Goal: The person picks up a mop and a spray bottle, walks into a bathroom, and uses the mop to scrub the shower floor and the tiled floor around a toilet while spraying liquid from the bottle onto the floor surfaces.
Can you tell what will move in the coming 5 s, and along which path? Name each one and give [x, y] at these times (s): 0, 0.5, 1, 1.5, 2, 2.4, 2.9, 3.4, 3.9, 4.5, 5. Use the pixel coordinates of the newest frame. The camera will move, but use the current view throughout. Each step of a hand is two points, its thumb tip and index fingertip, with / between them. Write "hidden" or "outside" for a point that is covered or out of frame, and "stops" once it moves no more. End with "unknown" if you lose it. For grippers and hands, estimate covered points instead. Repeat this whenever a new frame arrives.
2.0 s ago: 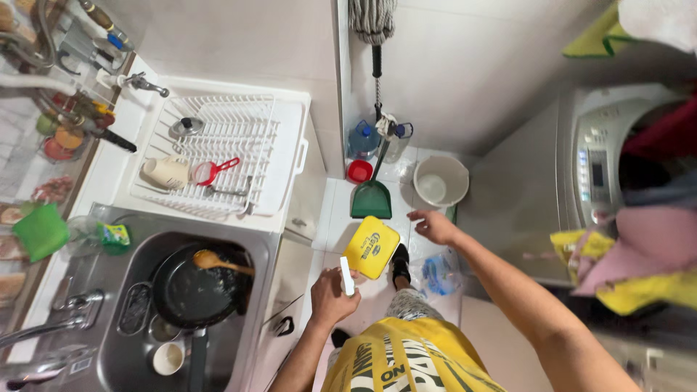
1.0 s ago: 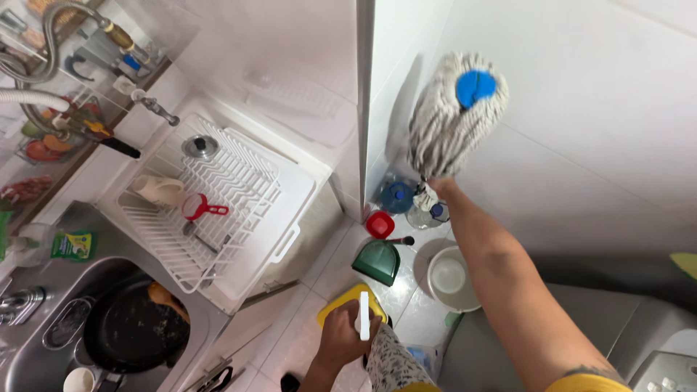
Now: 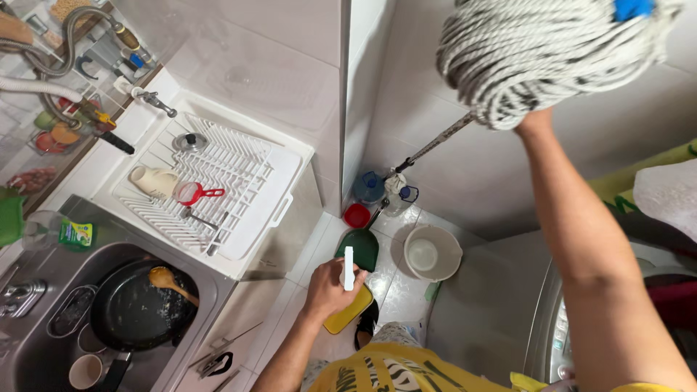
grey string mop with patterned handle: [490, 107] [535, 114] [492, 222] [284, 333] outside outside outside outside outside outside outside
spray bottle of green liquid: [347, 272] [343, 296] [268, 381] outside outside outside outside outside outside outside outside
left hand: [364, 272]/[357, 273] [356, 299]/[355, 294] outside/[288, 391] outside outside outside outside outside outside outside outside
right hand: [513, 82]/[524, 63] [634, 48]/[673, 3] [518, 217]/[544, 170] outside/[279, 367] outside outside outside outside outside outside outside

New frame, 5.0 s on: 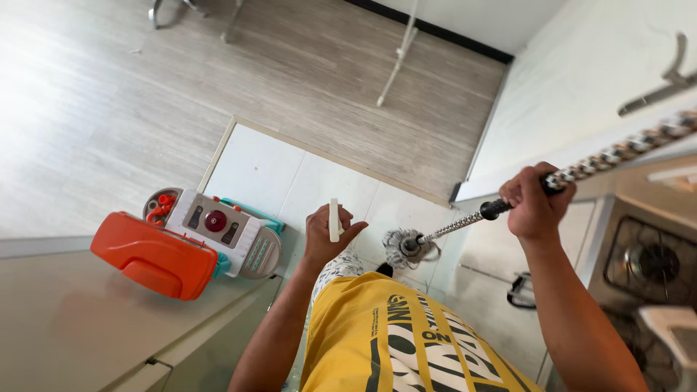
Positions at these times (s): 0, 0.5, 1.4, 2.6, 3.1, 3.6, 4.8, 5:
grey string mop with patterned handle: [495, 208] [379, 85] outside outside outside outside outside outside
spray bottle of green liquid: [333, 223] [258, 169] [40, 26] outside outside outside outside outside
left hand: [365, 219]/[343, 221] [268, 155]/[269, 166] [64, 8]/[50, 17] outside outside outside outside outside
right hand: [525, 165]/[530, 183] [427, 55]/[437, 86] outside outside outside outside outside outside

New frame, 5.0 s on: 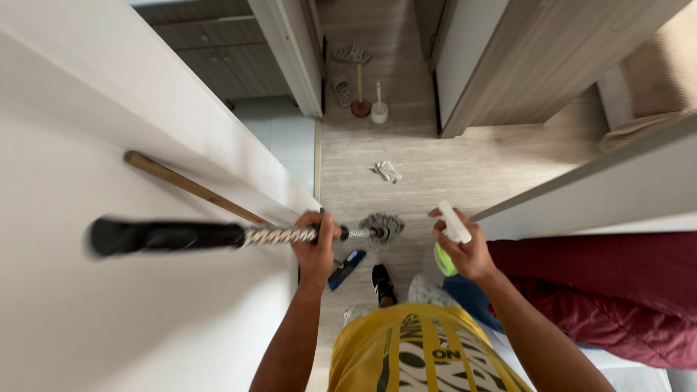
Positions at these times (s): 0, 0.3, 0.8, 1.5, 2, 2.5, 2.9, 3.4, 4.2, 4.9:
grey string mop with patterned handle: [289, 234] [296, 158] [270, 81] [210, 30] [139, 13] outside outside outside outside outside
spray bottle of green liquid: [449, 243] [430, 159] [374, 41] outside outside outside [24, 1] outside outside outside
left hand: [329, 216]/[326, 235] [317, 137]/[319, 160] [272, 55]/[283, 75] [203, 13]/[214, 29] [143, 1]/[154, 16] outside/[52, 4] outside outside outside outside
right hand: [434, 229]/[431, 214] [419, 149]/[414, 139] [360, 46]/[356, 41] [238, 4]/[228, 1] outside [50, 1]/[39, 3] [17, 8]/[9, 10] outside outside outside

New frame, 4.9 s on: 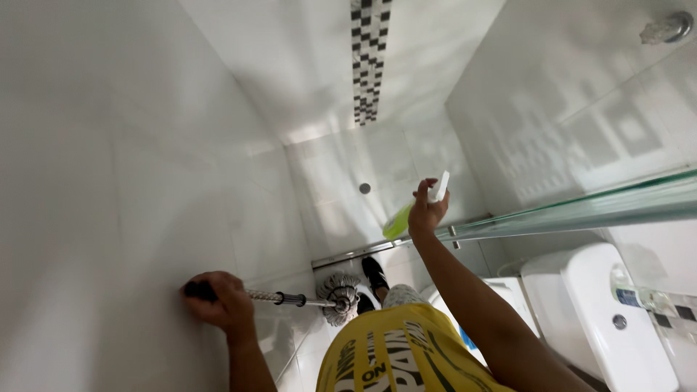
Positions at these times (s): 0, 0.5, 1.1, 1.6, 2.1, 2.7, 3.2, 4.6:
spray bottle of green liquid: [411, 215] [411, 195] [375, 208] [375, 234] [394, 248] [377, 246] [373, 256] [391, 232]
left hand: [215, 274]/[210, 278] [210, 274]/[204, 280] [211, 271]/[208, 275] [211, 282]/[207, 287] [211, 282]/[206, 287] [211, 283]/[206, 288] stops
right hand: [423, 182]/[427, 182] [429, 171]/[430, 177] [365, 199]/[369, 197] [360, 227]/[364, 223] [401, 219]/[406, 224] [364, 237]/[371, 233] [360, 255]/[367, 252] [413, 209]/[413, 212]

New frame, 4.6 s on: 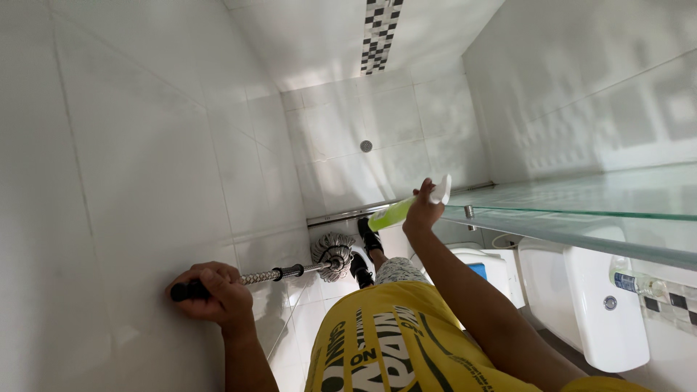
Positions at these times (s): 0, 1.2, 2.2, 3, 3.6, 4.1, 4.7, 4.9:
grey string mop with patterned handle: [278, 273] [286, 289] [473, 339] [497, 356] [488, 361] outside [459, 352] [443, 324]
spray bottle of green liquid: [405, 208] [440, 296] [612, 338] [635, 336] stops
left hand: [206, 268]/[199, 272] [194, 256]/[192, 263] [499, 329]/[485, 338] [515, 338]/[497, 349] [474, 345]/[464, 340] [474, 358]/[453, 362] [474, 327]/[455, 330] [452, 317]/[440, 305]
right hand: [428, 180]/[427, 182] [431, 296]/[431, 284] [651, 347]/[650, 350] [662, 353]/[686, 358] outside/[522, 384] outside outside outside

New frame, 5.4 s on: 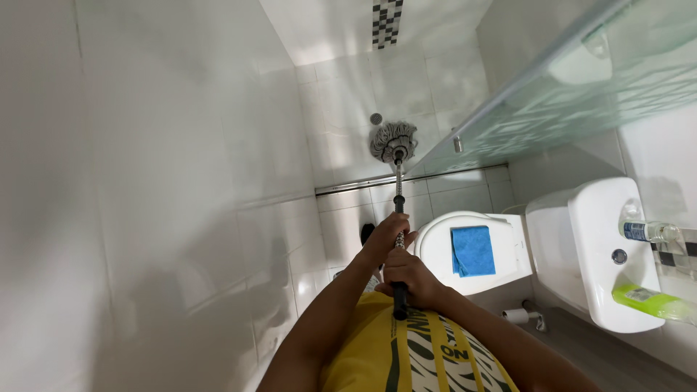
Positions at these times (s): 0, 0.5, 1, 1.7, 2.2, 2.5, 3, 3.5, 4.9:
grey string mop with patterned handle: [399, 212] [363, 215] [339, 155] [330, 38] [399, 17] [419, 22] [418, 27] [409, 51] [290, 110]
left hand: [415, 235]/[403, 234] [386, 232]/[379, 235] [362, 175]/[356, 176] [355, 60]/[350, 61] [422, 46]/[414, 48] [440, 56]/[430, 55] [402, 54]/[409, 79] [383, 68]/[387, 70] [288, 165]/[288, 163]
right hand: [376, 292]/[395, 287] [377, 284]/[393, 282] [355, 209]/[365, 207] [333, 57]/[341, 56] [398, 16]/[404, 26] [431, 25]/[431, 33] [380, 78]/[401, 51] [396, 68]/[402, 71] [285, 108]/[289, 105]

